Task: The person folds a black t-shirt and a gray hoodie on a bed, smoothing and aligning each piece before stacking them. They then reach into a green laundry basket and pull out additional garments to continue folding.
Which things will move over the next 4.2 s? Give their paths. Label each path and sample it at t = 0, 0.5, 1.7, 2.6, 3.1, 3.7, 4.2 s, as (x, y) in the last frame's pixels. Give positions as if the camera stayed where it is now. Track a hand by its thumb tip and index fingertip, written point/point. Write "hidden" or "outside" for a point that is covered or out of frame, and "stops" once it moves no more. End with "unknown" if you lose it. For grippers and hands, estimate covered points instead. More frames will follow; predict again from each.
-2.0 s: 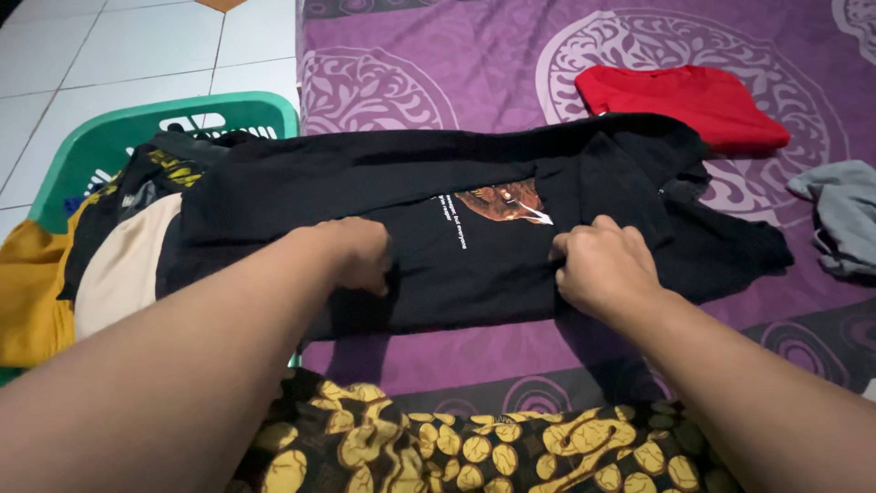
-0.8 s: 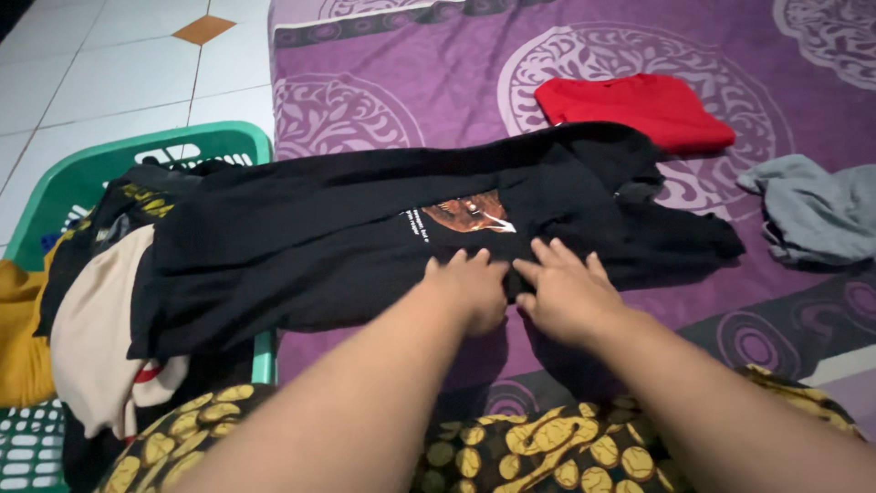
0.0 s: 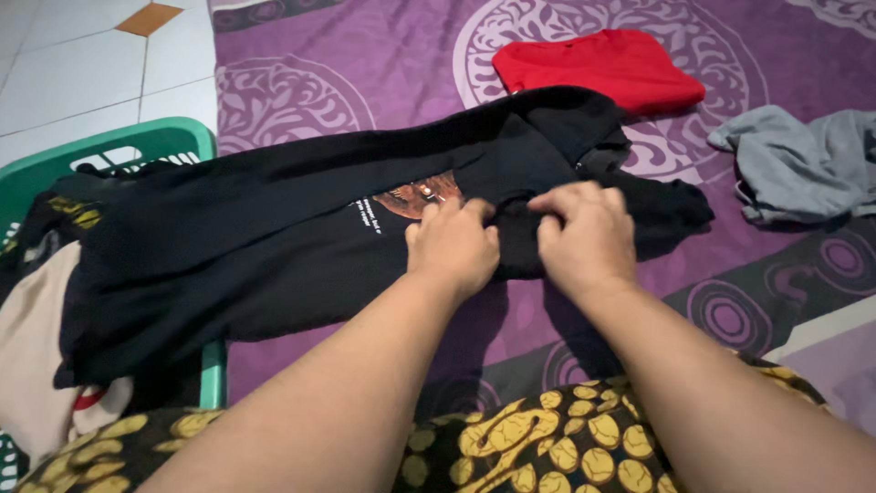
black t-shirt with printed graphic: (383, 226) (391, 222) (390, 219) (448, 225) (419, 244) (409, 222) (413, 212)
left hand: (494, 230)/(488, 213) (520, 220)/(517, 203) (485, 166)/(477, 161) (499, 38)/(502, 48) (481, 228)/(467, 219) (466, 192)/(451, 177) (537, 212)/(528, 169)
right hand: (550, 222)/(538, 211) (568, 209)/(572, 201) (594, 189)/(608, 177) (538, 230)/(550, 194) (586, 217)/(602, 181) (611, 205)/(662, 171) (556, 214)/(581, 171)

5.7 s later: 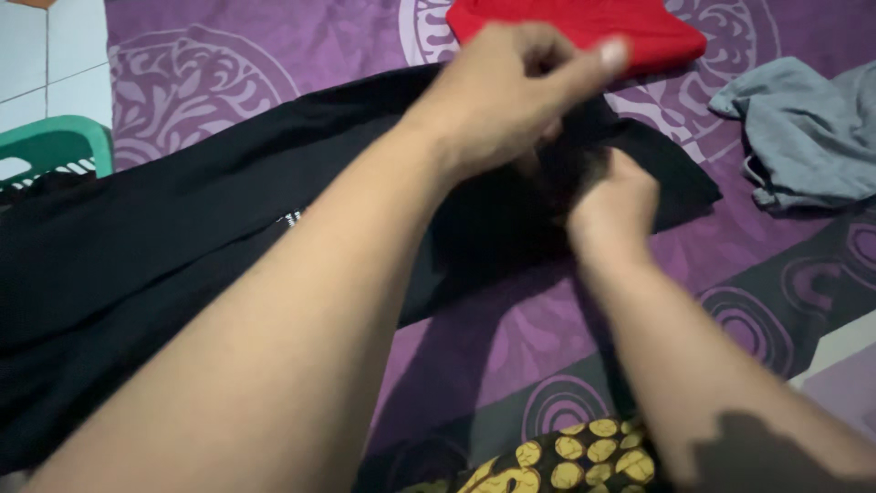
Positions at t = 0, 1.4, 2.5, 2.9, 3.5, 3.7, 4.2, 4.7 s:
black t-shirt with printed graphic: (431, 233) (346, 225) (342, 226) (336, 222) (336, 200) (326, 196) (336, 191) (336, 192)
left hand: (597, 50)/(566, 59) (471, 185)/(433, 155) (491, 217)/(470, 160) (466, 198)/(437, 151) (417, 158)/(409, 129) (417, 149)/(407, 123) (482, 136)/(486, 125) (513, 100)/(514, 76)
right hand: (588, 155)/(570, 161) (513, 211)/(546, 148) (516, 202)/(556, 150) (515, 201)/(556, 148) (513, 192)/(557, 144) (511, 189)/(556, 144) stops

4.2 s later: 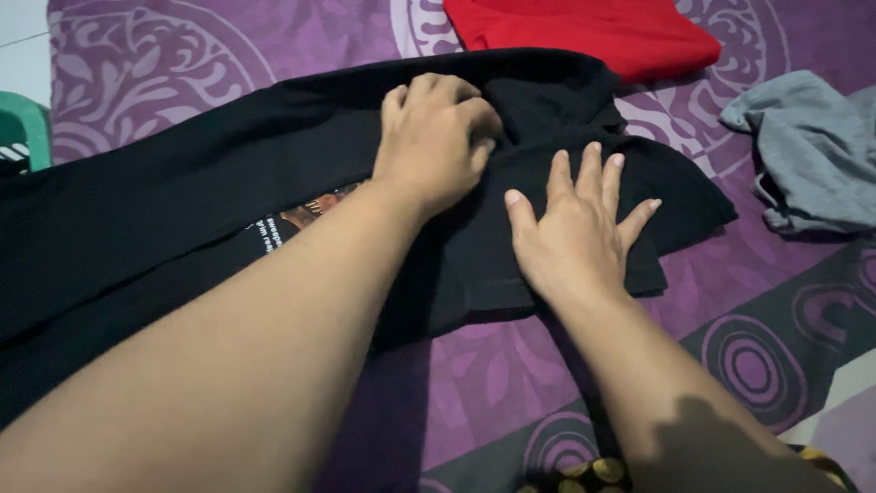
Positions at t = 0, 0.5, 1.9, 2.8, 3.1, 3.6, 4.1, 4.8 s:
black t-shirt with printed graphic: (322, 199) (322, 200) (326, 247) (364, 280) (386, 277) (377, 276) (364, 274) (360, 264)
left hand: (487, 144)/(492, 132) (522, 105)/(524, 79) (588, 282)/(595, 223) (658, 320)/(623, 248) (512, 264)/(481, 204) (430, 242)/(433, 214) (473, 242)/(470, 214) (489, 145)/(491, 163)
right hand: (513, 198)/(566, 154) (516, 200)/(569, 154) (667, 208)/(679, 166) (730, 237)/(728, 180) (525, 252)/(530, 199) (554, 208)/(564, 188) (626, 181)/(629, 175) (595, 209)/(600, 201)

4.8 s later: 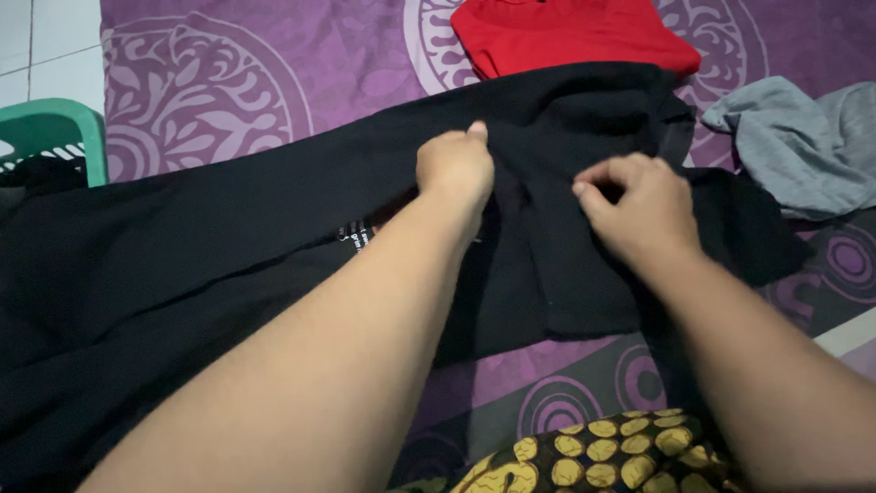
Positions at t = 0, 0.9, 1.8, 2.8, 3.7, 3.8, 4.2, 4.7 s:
black t-shirt with printed graphic: (363, 240) (355, 230) (366, 248) (358, 259) (354, 247) (357, 245) (352, 245) (359, 242)
left hand: (481, 128)/(483, 146) (487, 57)/(423, 55) (567, 245)/(553, 200) (563, 281)/(552, 255) (481, 170)/(426, 147) (471, 164)/(417, 149) (464, 163)/(418, 155) (466, 175)/(445, 157)
right hand: (578, 185)/(583, 178) (569, 200)/(568, 193) (686, 202)/(693, 211) (757, 197)/(753, 196) (613, 149)/(630, 111) (601, 145)/(623, 101) (589, 140)/(613, 89) (676, 97)/(661, 111)

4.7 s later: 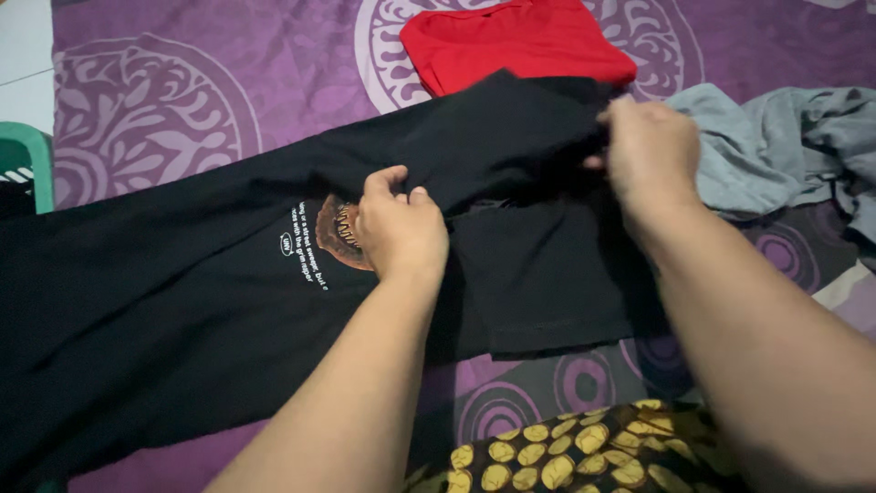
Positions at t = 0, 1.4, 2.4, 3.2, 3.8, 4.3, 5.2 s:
black t-shirt with printed graphic: (315, 260) (310, 280) (295, 295) (273, 306) (269, 311) (292, 298) (294, 291)
left hand: (419, 190)/(399, 173) (239, 243)/(200, 215) (17, 357)/outside outside (76, 288)/(42, 222) (63, 348)/(31, 304) outside
right hand: (613, 109)/(602, 122) (412, 274)/(432, 220) (308, 278)/(331, 235) (319, 247)/(339, 234) (277, 286)/(294, 222) (303, 300)/(340, 235) (309, 359)/(325, 284)

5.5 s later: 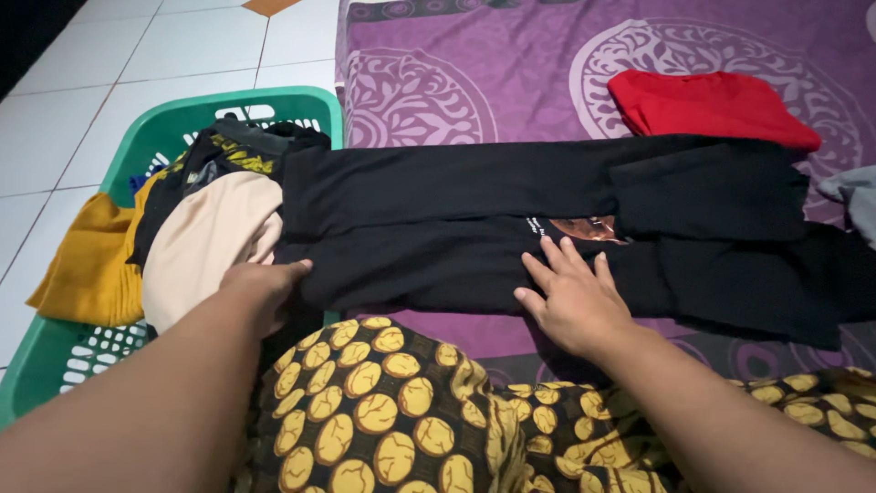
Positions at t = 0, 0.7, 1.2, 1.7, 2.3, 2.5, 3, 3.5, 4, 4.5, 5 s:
black t-shirt with printed graphic: (531, 226) (525, 231) (518, 230) (605, 215) (657, 247) (658, 243) (656, 233) (655, 239) (649, 239) (653, 236) (677, 228)
left hand: (308, 263)/(276, 287) (302, 224)/(290, 250) (290, 221)/(270, 235) (493, 69)/(483, 80) (519, 213)/(493, 189) (496, 186)/(470, 163) (522, 131)/(516, 110) (500, 138)/(499, 128) (577, 211)/(569, 170) (516, 228)/(476, 190) (523, 188)/(504, 194)
right hand: (519, 294)/(530, 254) (511, 284)/(524, 248) (520, 263)/(533, 231) (647, 174)/(630, 176) (653, 242)/(662, 231) (634, 242)/(641, 239) (629, 226)/(631, 224) (632, 222)/(650, 202) (597, 246)/(637, 186) (585, 279)/(610, 231) (553, 329)/(595, 217)

